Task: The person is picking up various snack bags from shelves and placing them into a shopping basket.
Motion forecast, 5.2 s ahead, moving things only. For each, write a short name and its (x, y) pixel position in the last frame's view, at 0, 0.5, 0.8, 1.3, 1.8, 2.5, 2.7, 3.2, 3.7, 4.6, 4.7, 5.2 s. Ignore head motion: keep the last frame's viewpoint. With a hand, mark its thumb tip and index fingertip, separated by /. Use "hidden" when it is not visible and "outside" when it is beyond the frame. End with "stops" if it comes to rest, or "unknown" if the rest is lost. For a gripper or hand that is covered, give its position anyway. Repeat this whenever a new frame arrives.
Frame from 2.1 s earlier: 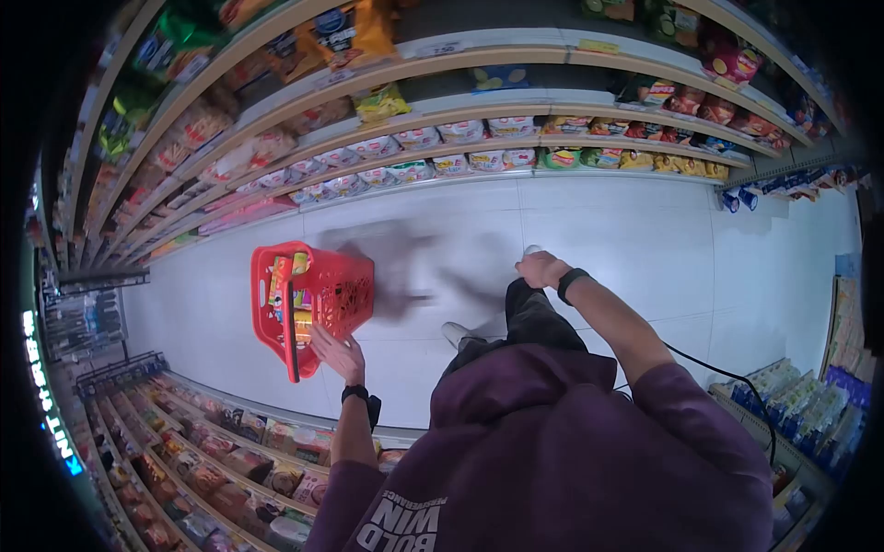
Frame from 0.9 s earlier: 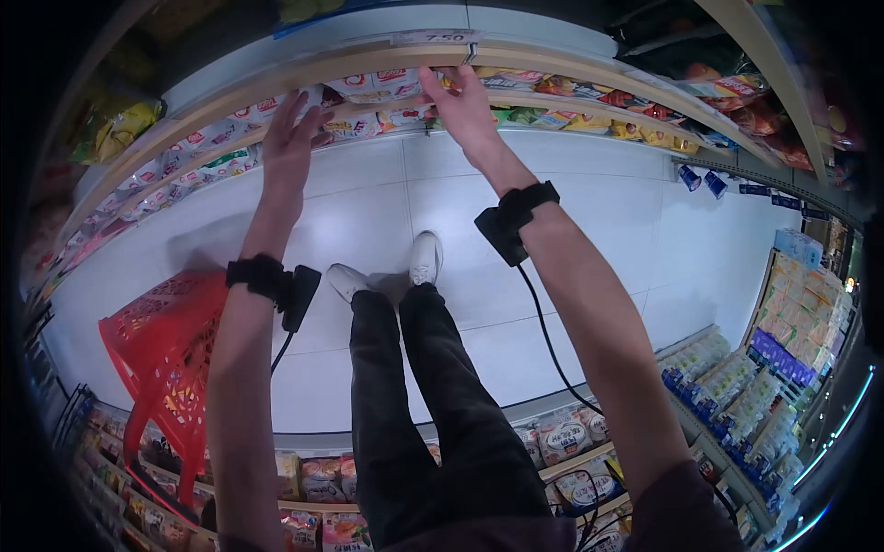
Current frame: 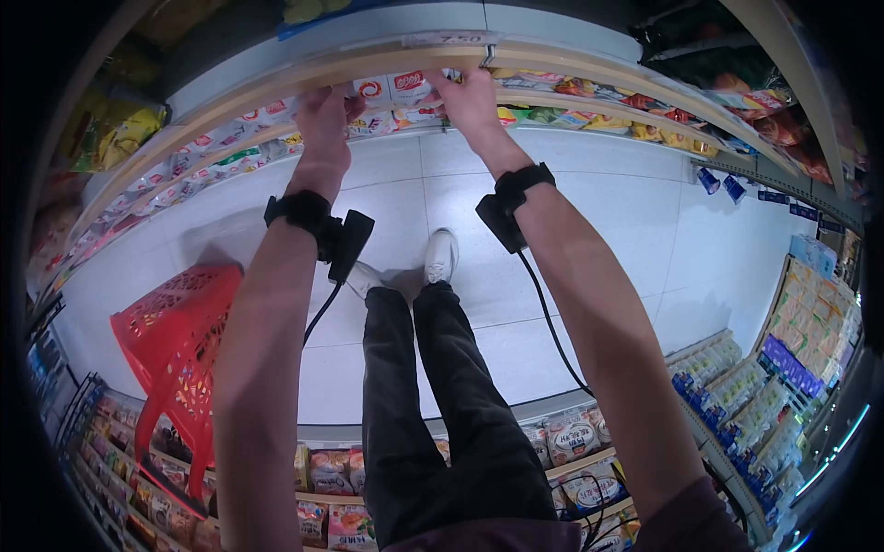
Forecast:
white tomato chicken snack bag: (391, 90) (389, 105) (402, 110) (412, 229) (365, 448) (191, 469) (184, 472) (182, 490) (146, 502) (154, 474) (165, 489) (181, 498)
left hand: (345, 78)/(343, 79) (350, 116)/(357, 123) (358, 139)/(368, 150) (355, 262)/(357, 266) outside unknown
right hand: (423, 69)/(428, 76) (427, 113)/(433, 103) (436, 139)/(452, 109) (468, 242)/(466, 223) outside unknown

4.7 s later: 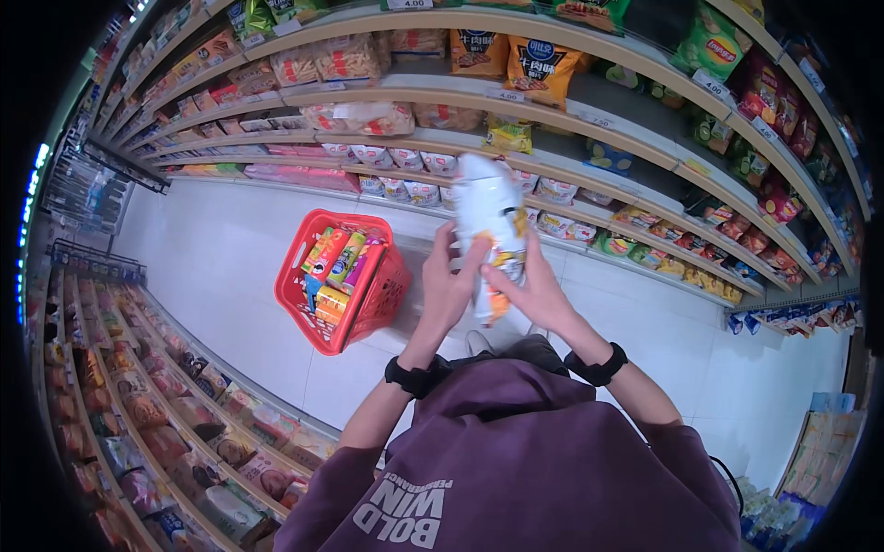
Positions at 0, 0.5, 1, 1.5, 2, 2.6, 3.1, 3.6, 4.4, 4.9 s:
white tomato chicken snack bag: (490, 235) (513, 238) (501, 242) (497, 245) (496, 247) (486, 236) (486, 237) (485, 251) (494, 272) (495, 275)
left hand: (484, 246)/(462, 224) (494, 250)/(467, 225) (506, 272)/(487, 238) (483, 246)/(476, 235) (479, 243)/(476, 235) (479, 281)/(463, 238) (483, 275)/(464, 232) (482, 295)/(464, 241) (465, 270)/(471, 253) (461, 251)/(485, 250)
right hand: (489, 267)/(520, 222) (559, 227)/(515, 226) (526, 248)/(525, 222) (524, 228)/(512, 224) (521, 226)/(512, 224) (509, 272)/(515, 219) (511, 267)/(511, 219) (537, 196)/(533, 185) (530, 179)/(537, 187) (533, 188)/(531, 192)

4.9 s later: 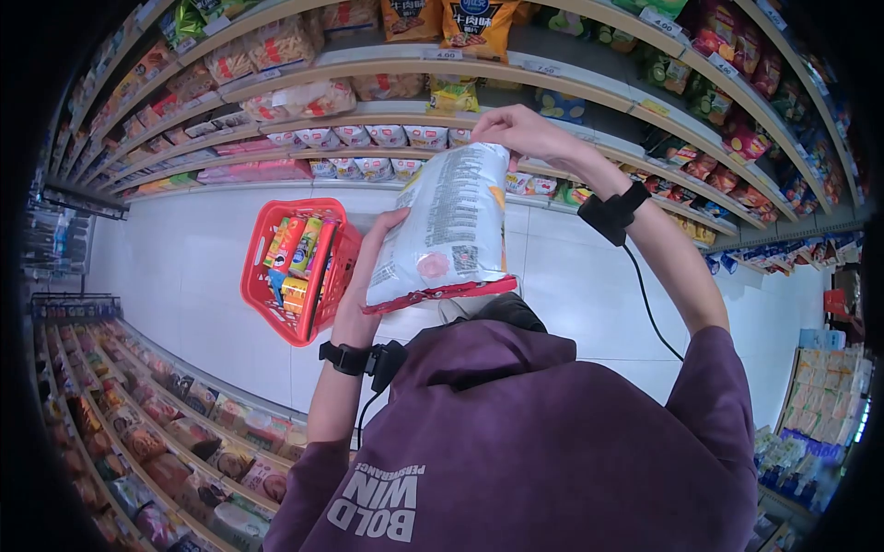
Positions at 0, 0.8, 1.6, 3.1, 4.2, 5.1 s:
white tomato chicken snack bag: (445, 232) (466, 168) (451, 171) (420, 201) (497, 218) (556, 291)
left hand: (402, 210)/(431, 208) (476, 220)/(420, 146) (467, 206)/(443, 139) (427, 248)/(413, 203) (508, 250)/(458, 206) (551, 314)/(496, 277)
right hand: (473, 136)/(474, 142) (498, 155)/(444, 176) (498, 173)/(443, 197) (457, 200)/(456, 166) (545, 247)/(555, 201) (567, 333)/(579, 282)

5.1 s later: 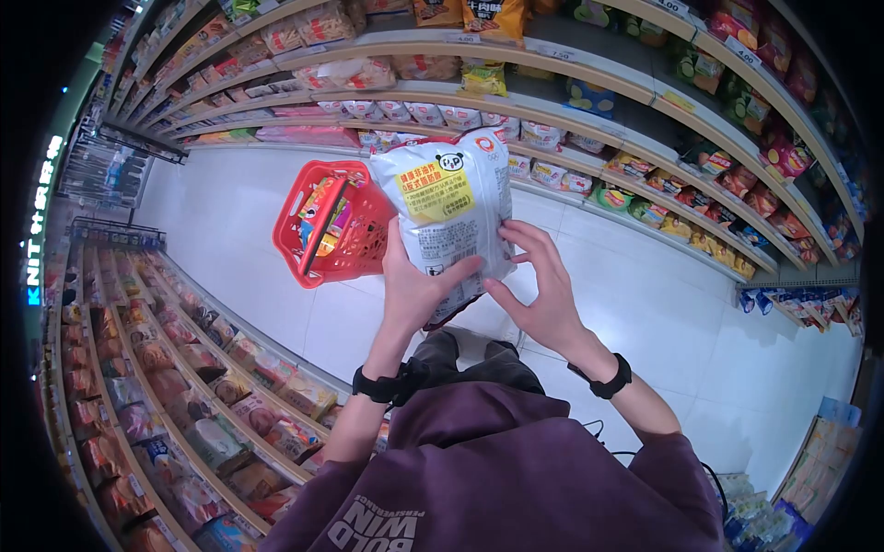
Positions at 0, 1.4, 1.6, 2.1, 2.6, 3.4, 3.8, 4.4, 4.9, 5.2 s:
white tomato chicken snack bag: (450, 221) (226, 245) (224, 226) (261, 209) (289, 203) (323, 249) stops
flat yellow snack box: (319, 245) (319, 245) (319, 245) (319, 245) (319, 245) (326, 235) (331, 229) (334, 232) stops
left hand: (476, 262)/(429, 219) (214, 274)/(210, 260) (210, 248)/(225, 241) (252, 236)/(259, 218) (280, 214)/(290, 205) (316, 238)/(318, 230) (310, 223)/(311, 222) (311, 222)/(311, 220) (306, 229)/(308, 224) (302, 232)/(307, 227)
right hand: (489, 285)/(505, 231) (231, 244)/(242, 239) (225, 217)/(235, 222) (251, 223)/(271, 200) (275, 216)/(299, 194) (337, 247)/(341, 234) (349, 238)/(356, 233) (351, 247)/(358, 244) stops

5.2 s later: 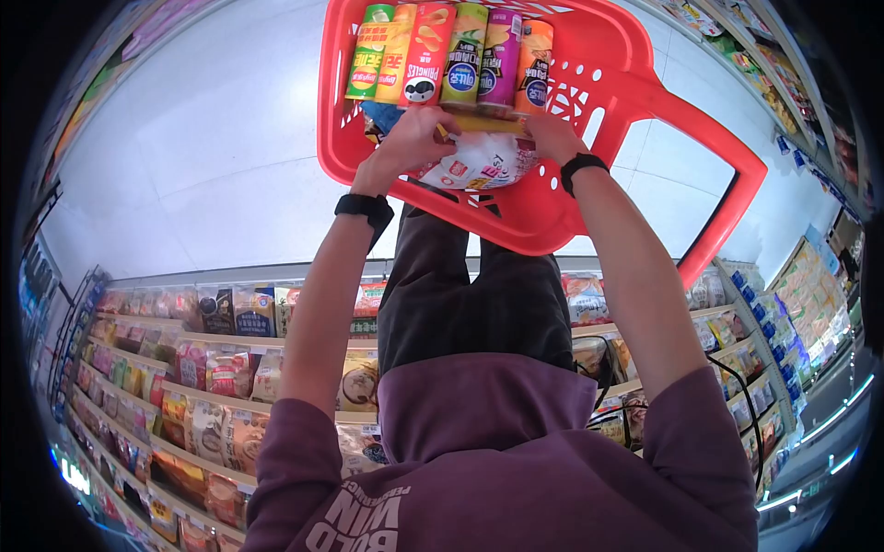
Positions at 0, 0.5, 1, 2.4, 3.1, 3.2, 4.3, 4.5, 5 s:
flat yellow snack box: (486, 124) (477, 118) (464, 112) (442, 118) (439, 126) (439, 126) hidden hidden hidden
left hand: (452, 147)/(453, 132) (429, 130)/(426, 118) (438, 127)/(431, 114) (420, 166)/(416, 162) (424, 172)/(416, 163) (424, 164)/(414, 158) (462, 177)/(459, 162) (433, 162)/(412, 150) (440, 184)/(425, 170)
right hand: (539, 139)/(534, 131) (541, 132)/(537, 118) (493, 120)/(492, 102) (452, 113)/(454, 102) (486, 158)/(479, 110) (482, 148)/(484, 108) (474, 133)/(482, 102) (475, 141)/(480, 111) (496, 152)/(503, 116)

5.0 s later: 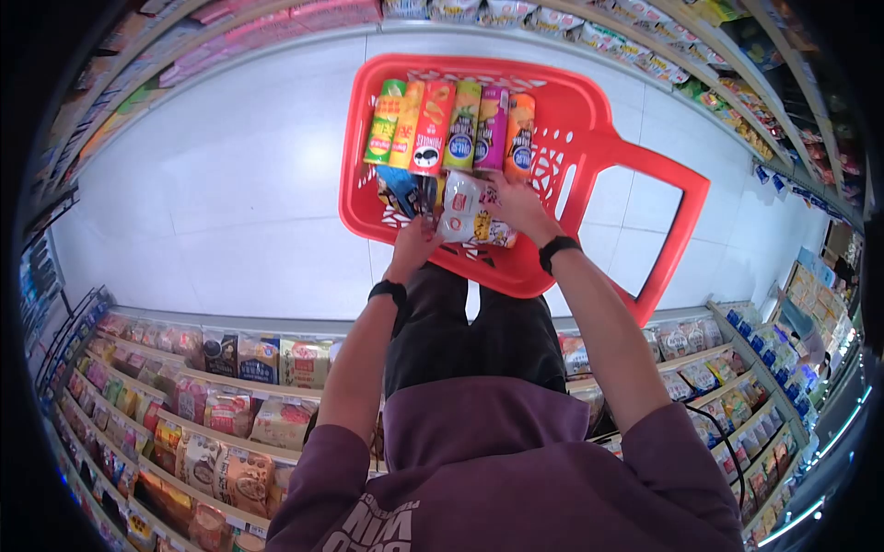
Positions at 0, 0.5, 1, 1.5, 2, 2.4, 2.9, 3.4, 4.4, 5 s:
red shopping basket: (477, 171) (477, 171) (477, 171) (532, 189) (555, 202) (572, 182) (595, 182) (678, 198) (680, 201) (685, 202)
left hand: (442, 237)/(430, 226) (382, 255)/(375, 253) (533, 254)/(524, 250) (671, 249)/(655, 224) (656, 270)/(643, 248) (669, 210)/(650, 215) (678, 190)/(657, 200) (744, 203)/(728, 214) (736, 211)/(723, 223) (741, 207)/(729, 225)
right hand: (488, 208)/(494, 178) (518, 241)/(523, 228) (593, 303)/(586, 290) (660, 346)/(664, 336) (696, 322)/(696, 311) (722, 265)/(722, 254) (761, 242)/(757, 233) (779, 214)/(776, 207) (776, 206)/(769, 201) (773, 202)/(767, 197)

